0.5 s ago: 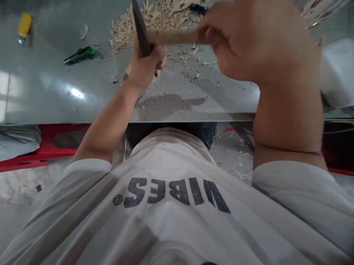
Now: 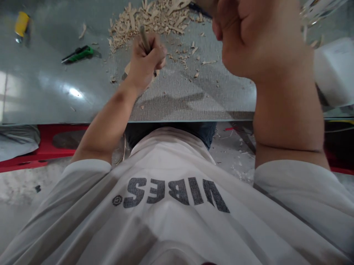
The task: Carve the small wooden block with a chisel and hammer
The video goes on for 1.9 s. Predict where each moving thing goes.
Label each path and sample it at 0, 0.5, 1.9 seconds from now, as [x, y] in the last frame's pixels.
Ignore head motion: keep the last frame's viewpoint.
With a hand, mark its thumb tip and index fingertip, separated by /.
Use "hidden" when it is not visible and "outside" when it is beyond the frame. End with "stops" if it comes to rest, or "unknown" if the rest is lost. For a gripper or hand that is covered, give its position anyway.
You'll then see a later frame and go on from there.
wooden-handled hammer: [176, 22] [179, 3] hidden
left hand: [166, 39]/[146, 58] [155, 29]/[144, 54] [164, 33]/[143, 57]

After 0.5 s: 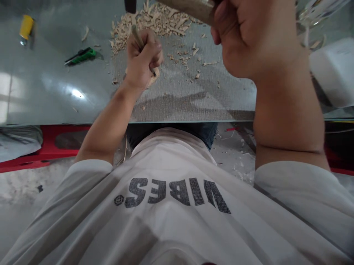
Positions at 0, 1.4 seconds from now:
left hand: [157, 31]/[145, 55] [165, 34]/[144, 58]

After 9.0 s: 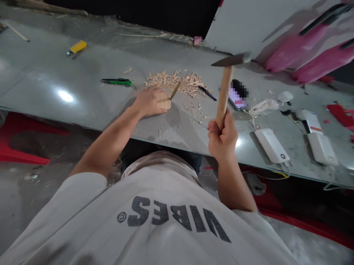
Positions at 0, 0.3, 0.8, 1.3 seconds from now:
wooden-handled hammer: [225, 93] [193, 101] [201, 86] [223, 81]
thin metal chisel: [175, 91] [175, 88] [178, 90] [175, 81]
right hand: [209, 124]/[216, 106] [196, 125]/[196, 111] [203, 118]/[202, 102] [208, 118]/[211, 101]

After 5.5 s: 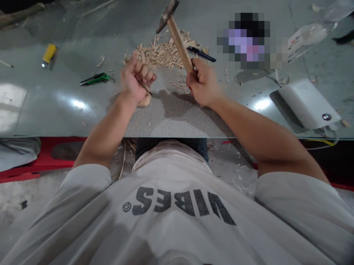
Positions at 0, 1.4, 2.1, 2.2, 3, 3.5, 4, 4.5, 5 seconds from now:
wooden-handled hammer: hidden [170, 56] [167, 58] [166, 56] [165, 54] [169, 53] [168, 53] [164, 50] [160, 59]
thin metal chisel: [142, 83] [135, 77] [140, 81] [140, 81] [136, 80] [138, 81] [138, 81] [135, 75] [135, 75]
left hand: [118, 45]/[132, 75] [116, 41]/[127, 74] [120, 43]/[133, 78] [120, 44]/[134, 79] [113, 43]/[130, 77] [113, 43]/[131, 77] [120, 41]/[132, 76] [112, 36]/[127, 71] [117, 44]/[128, 71]

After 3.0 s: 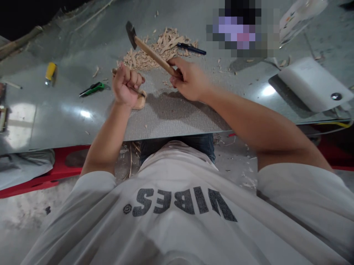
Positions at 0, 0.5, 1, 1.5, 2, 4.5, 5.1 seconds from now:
wooden-handled hammer: [153, 56] [157, 54] [156, 53] [152, 52] [150, 61] [220, 66] [232, 82]
thin metal chisel: [129, 85] [132, 85] [132, 85] [128, 80] [128, 81] [117, 76] [132, 88]
left hand: [102, 54]/[123, 83] [102, 54]/[125, 83] [108, 50]/[125, 81] [100, 47]/[119, 77] [107, 54]/[120, 78] [108, 48]/[111, 73] [121, 55]/[125, 84]
right hand: [163, 78]/[166, 72] [167, 79]/[168, 70] [177, 79]/[168, 66] [174, 77]/[166, 62] [172, 82]/[163, 65] [250, 88]/[265, 56] [245, 93]/[244, 81]

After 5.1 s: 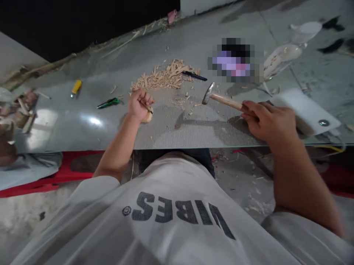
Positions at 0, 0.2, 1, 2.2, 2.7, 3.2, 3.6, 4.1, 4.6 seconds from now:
wooden-handled hammer: [231, 103] [234, 100] [239, 98] [180, 67] [179, 67] [180, 57] [174, 62] [166, 70] [169, 63]
thin metal chisel: [143, 103] [146, 103] [149, 107] [153, 107] [151, 108] [150, 103] [149, 102] [149, 99] [152, 96]
left hand: [138, 78]/[138, 100] [137, 77]/[140, 99] [139, 79]/[142, 100] [150, 80]/[145, 101] [151, 84]/[147, 103] [145, 77]/[144, 97] [144, 73]/[143, 97] [145, 75]/[145, 95] [152, 79]/[149, 95]
right hand: [243, 113]/[243, 103] [244, 111]/[246, 100] [250, 111]/[251, 99] [182, 90]/[182, 83] [182, 88]/[182, 83] [184, 82]/[182, 77] [178, 84]/[180, 79] [173, 90]/[174, 85] [177, 87]/[175, 77]

